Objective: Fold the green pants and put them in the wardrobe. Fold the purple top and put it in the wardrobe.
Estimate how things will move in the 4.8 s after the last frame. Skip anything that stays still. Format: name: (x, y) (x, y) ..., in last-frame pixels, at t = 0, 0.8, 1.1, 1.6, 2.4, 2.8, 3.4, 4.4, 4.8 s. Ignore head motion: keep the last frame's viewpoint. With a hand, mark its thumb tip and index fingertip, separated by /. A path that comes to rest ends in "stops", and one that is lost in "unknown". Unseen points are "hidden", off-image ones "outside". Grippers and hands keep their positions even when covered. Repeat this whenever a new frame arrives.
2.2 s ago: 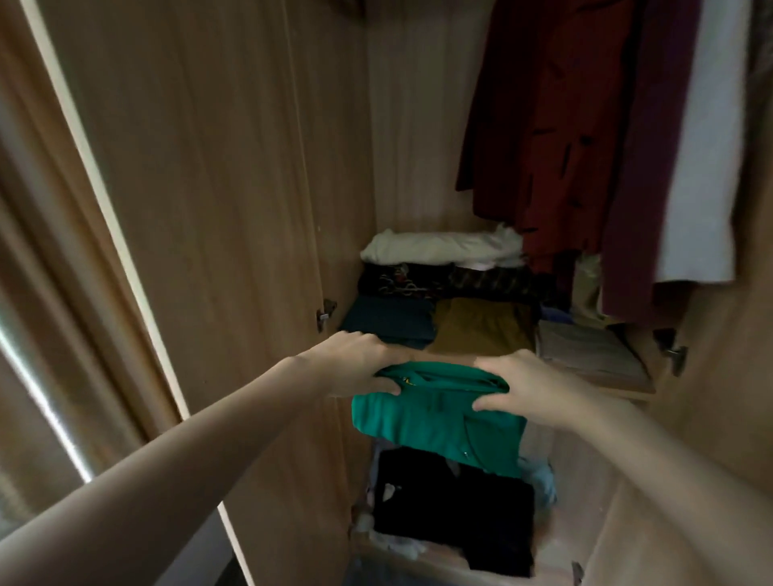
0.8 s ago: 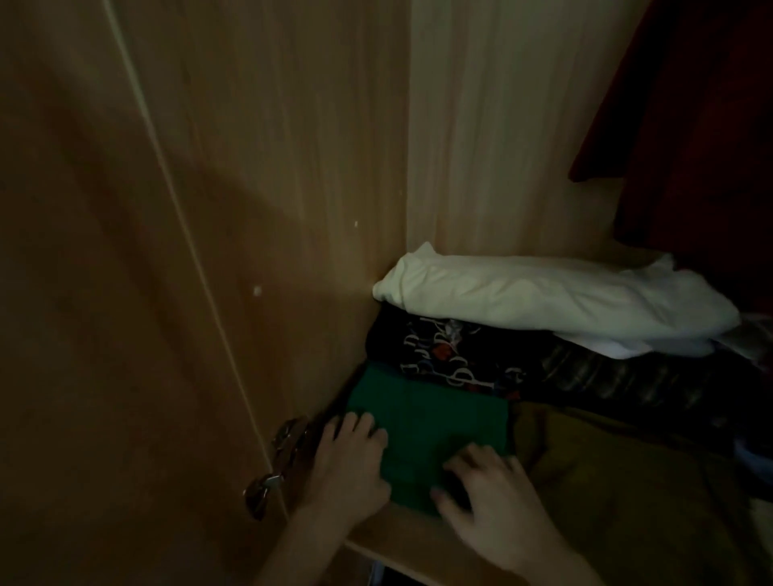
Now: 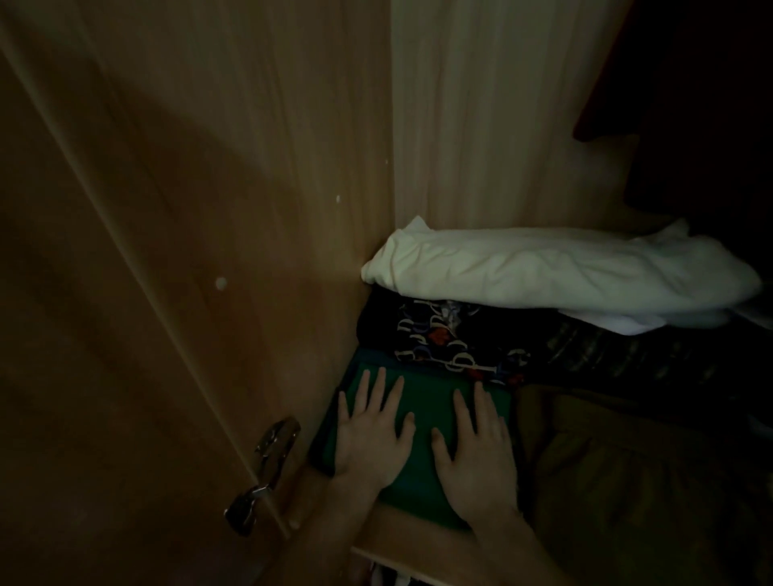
left hand: (410, 410)/(397, 371) outside/(664, 482) outside unknown
right hand: (435, 426)/(458, 388) outside outside unknown

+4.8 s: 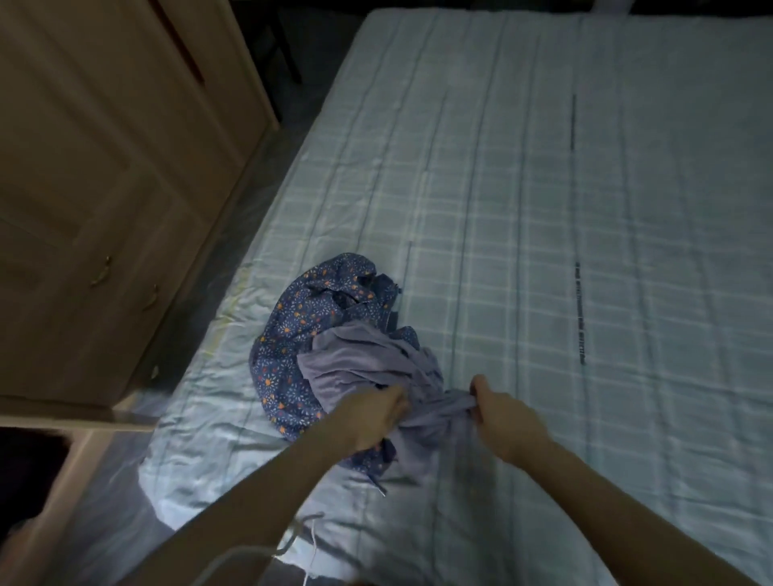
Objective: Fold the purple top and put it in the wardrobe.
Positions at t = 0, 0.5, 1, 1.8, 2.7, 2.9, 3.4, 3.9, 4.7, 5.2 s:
purple top: (384, 381) (575, 351) (766, 341) (690, 376) (711, 290) (702, 300) (684, 309) outside (582, 393) (571, 416)
left hand: (406, 402)/(400, 393) (550, 221)/(560, 210) outside outside (746, 134)/(751, 165) (663, 239)/(633, 210) (569, 142)/(553, 133) outside (428, 541)/(445, 514) (456, 445)/(466, 435)
right hand: (469, 406)/(475, 396) outside outside outside outside outside outside outside outside/(644, 577) (659, 527)/(657, 511)

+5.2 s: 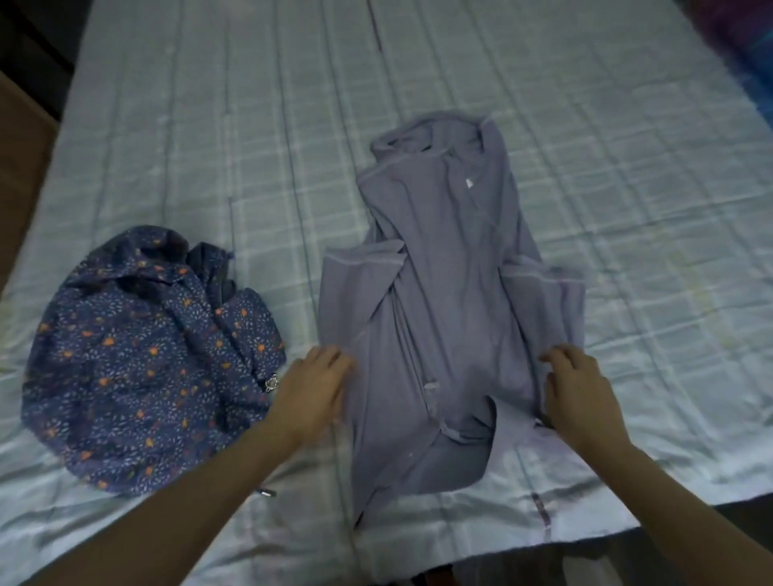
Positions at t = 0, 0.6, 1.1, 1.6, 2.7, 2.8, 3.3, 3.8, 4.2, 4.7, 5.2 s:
purple top: (449, 314) (455, 304) (458, 305) (462, 307) (460, 314) (462, 312) (464, 287) (460, 288) (462, 288) (465, 285) (464, 277)
left hand: (334, 399)/(343, 383) (286, 346)/(289, 308) (390, 408)/(397, 370) (396, 426)/(402, 383) (429, 461)/(415, 467) (427, 412)/(417, 424) (436, 406)/(440, 372) (528, 397)/(545, 368) (551, 394)/(552, 362) (552, 371)/(555, 347) (324, 358)/(327, 350)
right hand: (555, 384)/(549, 370) (625, 382)/(633, 352) (586, 367)/(603, 384) (629, 399)/(640, 363) (531, 458)/(534, 470) (536, 412)/(536, 418) (531, 405)/(530, 375) (633, 349)/(642, 355) (656, 355)/(667, 358) (562, 365)/(571, 328) (529, 377)/(534, 354)

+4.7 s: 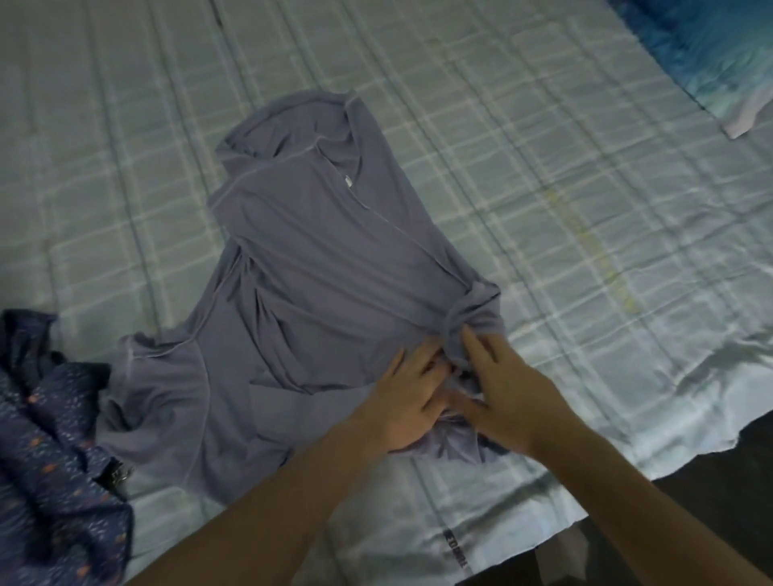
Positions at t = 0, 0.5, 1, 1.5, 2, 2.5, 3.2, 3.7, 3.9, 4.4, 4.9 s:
purple top: (332, 308) (327, 301) (277, 318) (312, 299) (329, 296) (330, 276) (346, 239) (350, 228) (349, 230) (344, 240) (350, 294)
left hand: (446, 390)/(452, 356) (159, 443)/(166, 430) (157, 450)/(157, 417) (168, 401)/(195, 357) (275, 349)/(283, 306) (220, 182)/(230, 169) (210, 147)/(210, 149) (179, 117)/(189, 132) (199, 129)/(193, 134) (209, 141)/(199, 126) (205, 217)/(223, 202)
right hand: (446, 390)/(458, 336) (426, 399)/(430, 369) (63, 404)/(88, 407) (281, 347)/(280, 361) (309, 376)/(318, 352) (372, 178)/(373, 177) (430, 110)/(433, 129) (429, 84)/(432, 103) (422, 87)/(436, 94) (421, 99)/(414, 83) (460, 190)/(444, 165)

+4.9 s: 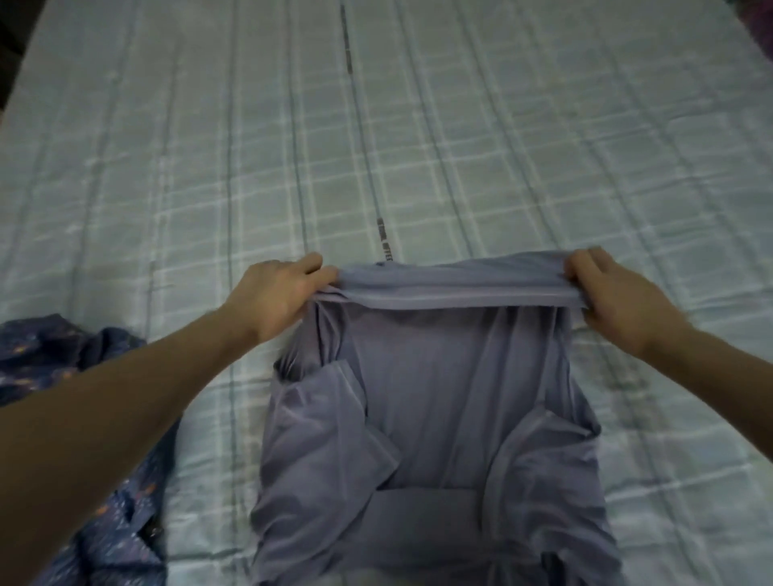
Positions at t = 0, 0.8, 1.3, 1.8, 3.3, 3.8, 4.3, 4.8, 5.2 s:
purple top: (437, 411) (435, 426) (439, 527) (431, 576) (464, 487) (452, 518) (451, 502) (465, 487) (522, 543)
left hand: (305, 293)/(326, 281) (309, 306)/(314, 297) (236, 425)/(253, 407) (287, 548)/(295, 511) (258, 550)/(308, 502) (303, 571)/(319, 507) (321, 458)/(319, 431) (331, 431)/(312, 419) (426, 423)/(430, 415)
right hand: (585, 312)/(574, 283) (552, 300)/(549, 289) (695, 469)/(692, 448) outside (666, 561)/(641, 531) (565, 554)/(565, 503) (477, 532)/(472, 488) (269, 519)/(313, 491) (428, 576)/(441, 556)

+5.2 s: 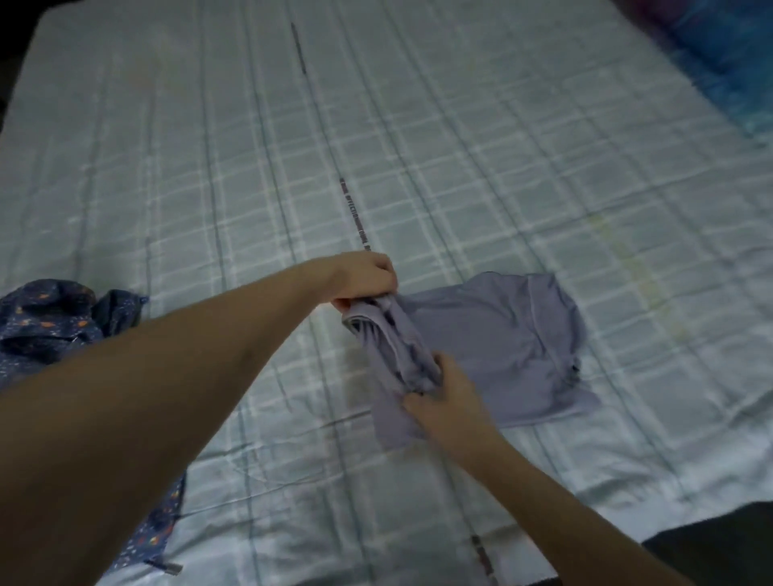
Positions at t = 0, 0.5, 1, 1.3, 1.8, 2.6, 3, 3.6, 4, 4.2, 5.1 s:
purple top: (471, 356) (515, 348) (501, 340) (511, 324) (334, 113) hidden hidden hidden hidden hidden hidden
left hand: (389, 287)/(394, 287) (509, 298)/(509, 282) (481, 407)/(487, 364) (440, 371)/(458, 359) (96, 69)/(98, 99) unknown
right hand: (401, 387)/(410, 373) (552, 383)/(552, 326) (534, 424)/(506, 355) (575, 384)/(555, 354) (513, 101)/(500, 94) unknown

